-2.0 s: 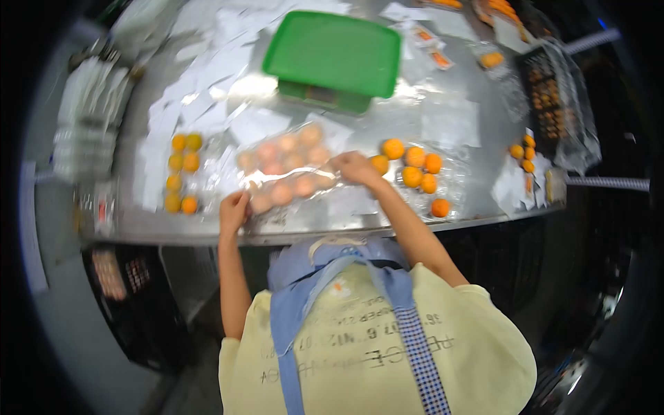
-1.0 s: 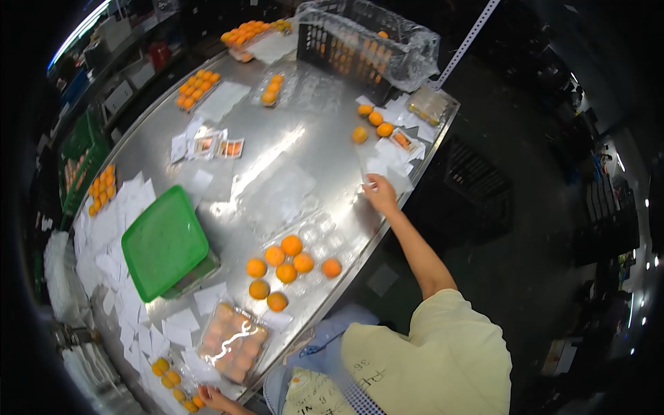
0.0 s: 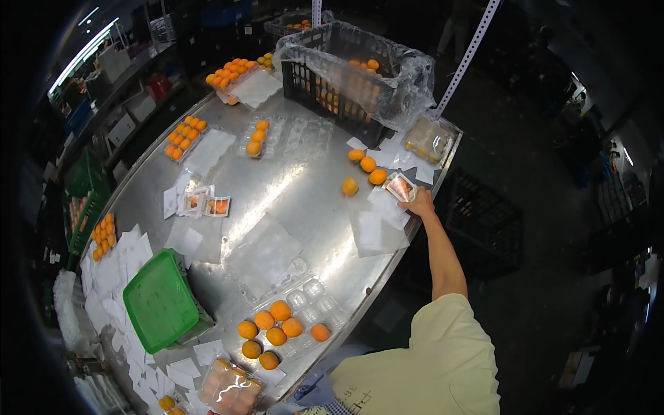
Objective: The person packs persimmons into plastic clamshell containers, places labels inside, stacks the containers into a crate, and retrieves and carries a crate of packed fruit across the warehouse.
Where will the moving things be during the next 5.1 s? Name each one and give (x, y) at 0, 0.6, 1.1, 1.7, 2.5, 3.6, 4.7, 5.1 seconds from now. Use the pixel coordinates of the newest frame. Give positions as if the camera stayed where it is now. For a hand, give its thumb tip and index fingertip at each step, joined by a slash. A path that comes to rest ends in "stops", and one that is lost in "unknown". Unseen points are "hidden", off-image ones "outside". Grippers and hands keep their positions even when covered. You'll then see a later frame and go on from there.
persimmon picture label: (400, 188) (286, 346) (267, 359) (263, 362) (266, 358) (271, 364) (261, 391) (247, 399)
white label backing paper: hidden hidden hidden (254, 351) (263, 356) (262, 359) (257, 389) outside
left hand: (217, 412)/(211, 410) (275, 365)/(248, 351) (279, 361)/(266, 350) (272, 362)/(266, 354) (274, 365)/(267, 363) (258, 363)/(264, 360) (248, 388)/(253, 387) (201, 411)/(203, 402)
right hand: (401, 206)/(418, 191) (309, 338)/(281, 327) (292, 364)/(259, 352) (271, 356)/(262, 352) (273, 358)/(268, 353) (273, 363)/(274, 362) (266, 401)/(261, 404) outside

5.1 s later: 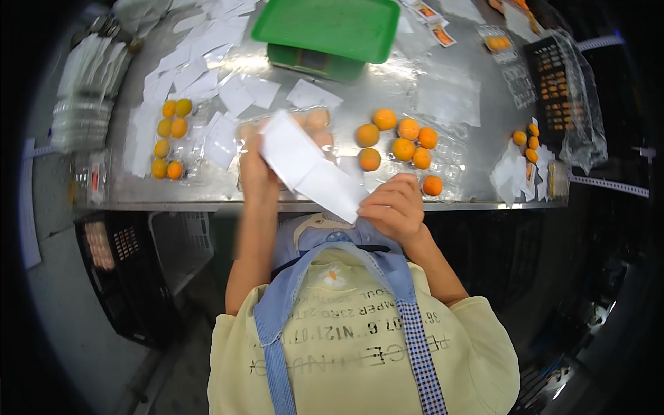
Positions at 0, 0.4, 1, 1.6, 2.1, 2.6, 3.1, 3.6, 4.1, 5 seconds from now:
clear clamshell of persimmons: (296, 135) (296, 135) (296, 135) (296, 135) (296, 135) (296, 135) (296, 135) (288, 149) (289, 152) (234, 233)
persimmon picture label: (345, 170) (315, 166) (289, 163) (284, 153) stops
white label backing paper: (311, 168) (213, 222) (268, 231) (269, 215) (271, 213) (272, 212) (262, 202) (338, 140) (347, 170) (347, 170)
left hand: (259, 133)/(272, 127) (193, 201)/(182, 196) (260, 173)/(260, 175) (256, 156)/(254, 161) (257, 156)/(255, 160) (258, 156)/(255, 162) (234, 142)/(230, 141) (252, 141)/(245, 134) (258, 154)/(247, 152) (196, 284)/(189, 260)
right hand: (367, 206)/(368, 205) (335, 164)/(341, 163) (302, 157)/(307, 152) (302, 139)/(311, 137) (303, 139)/(310, 138) (302, 138)/(312, 134) (297, 136)/(306, 118) (340, 163)/(346, 148) (463, 152)/(474, 143) (258, 221)/(251, 204)

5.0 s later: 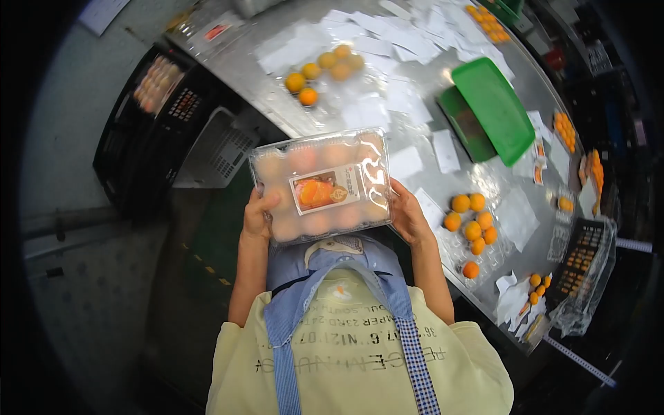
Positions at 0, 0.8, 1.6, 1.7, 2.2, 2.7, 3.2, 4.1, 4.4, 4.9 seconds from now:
clear clamshell of persimmons: (323, 187) (188, 152) (107, 133) (110, 130) (119, 137) (133, 125) (175, 98) hidden hidden hidden
clear clamshell of persimmons: hidden (165, 100) (165, 100) (165, 100) (168, 106) (154, 97) (156, 90) hidden hidden hidden
left hand: (275, 195)/(280, 170) (155, 202)/(168, 173) (103, 134)/(101, 135) (103, 133)/(100, 134) (106, 142)/(102, 142) (111, 133)/(109, 129) (162, 99)/(159, 89) (199, 120)/(189, 98) (309, 360)/(314, 374) (420, 316)/(426, 306)
right hand: (397, 197)/(379, 180) (198, 133)/(200, 140) (174, 76)/(173, 70) (165, 76)/(162, 69) (168, 97)/(163, 93) (162, 93)/(156, 87) (149, 66)/(150, 62) (177, 149)/(182, 145) (251, 230)/(256, 222) (363, 331)/(367, 329)

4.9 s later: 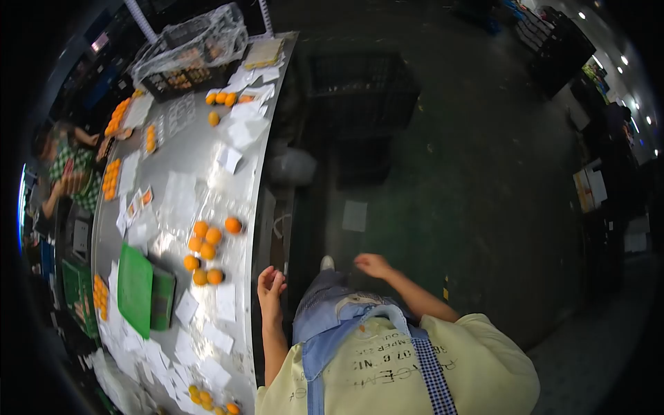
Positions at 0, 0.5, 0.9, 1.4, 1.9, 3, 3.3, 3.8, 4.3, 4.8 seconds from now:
empty black plastic crate: (358, 88) (358, 88) (353, 89) (356, 89) (362, 62) (325, 1) outside outside outside outside
left hand: (278, 275)/(272, 268) (373, 110)/(362, 123) (382, 89)/(376, 105) (380, 91)/(378, 93) (383, 58)/(383, 62) outside outside outside outside outside
right hand: (357, 265)/(355, 261) (452, 296)/(451, 299) (496, 193)/(493, 196) (484, 106)/(484, 107) (471, 68)/(471, 68) (412, 16)/(412, 15) outside outside outside outside

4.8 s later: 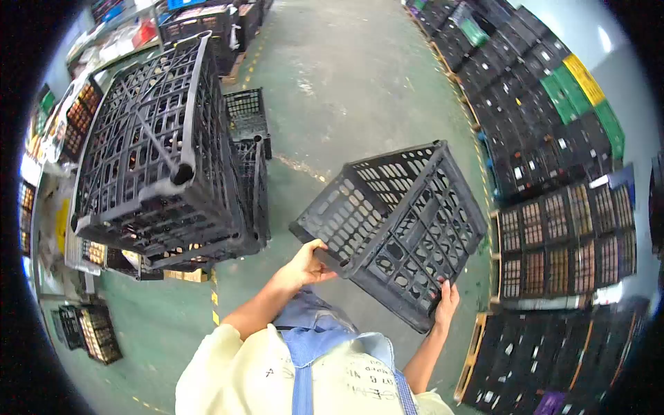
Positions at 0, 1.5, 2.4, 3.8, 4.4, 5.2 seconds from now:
empty black plastic crate: (394, 230) (222, 67) (217, 71) hidden hidden hidden
left hand: (326, 244)/(340, 251) (255, 141)/(257, 145) (308, 124)/(309, 130) (417, 170)/(415, 172) (448, 178)/(446, 179) (579, 234)/(581, 237)
right hand: (448, 281)/(441, 279) (235, 54)/(240, 57) (221, 63)/(223, 65) (316, 149)/(315, 152) (423, 305)/(422, 305) (529, 288)/(526, 289)

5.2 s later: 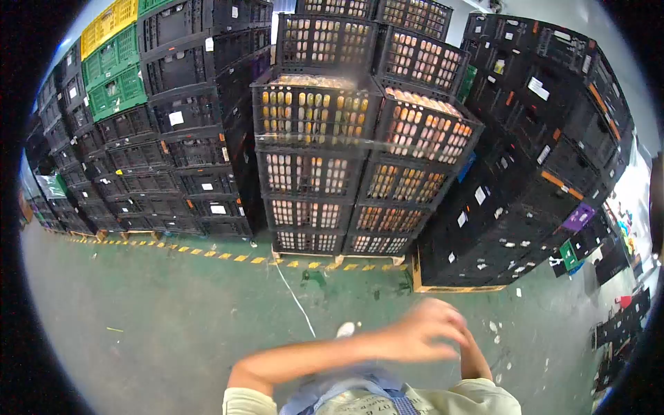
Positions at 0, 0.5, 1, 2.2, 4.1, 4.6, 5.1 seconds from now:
left hand: (449, 355)/(463, 343) (482, 195)/(481, 192) (393, 111)/(402, 105) (362, 75)/(363, 67) (395, 51)/(387, 48) unknown
right hand: (440, 322)/(438, 323) (416, 194)/(415, 195) (478, 166)/(478, 167) (400, 30)/(408, 25) (405, 25)/(408, 25) unknown

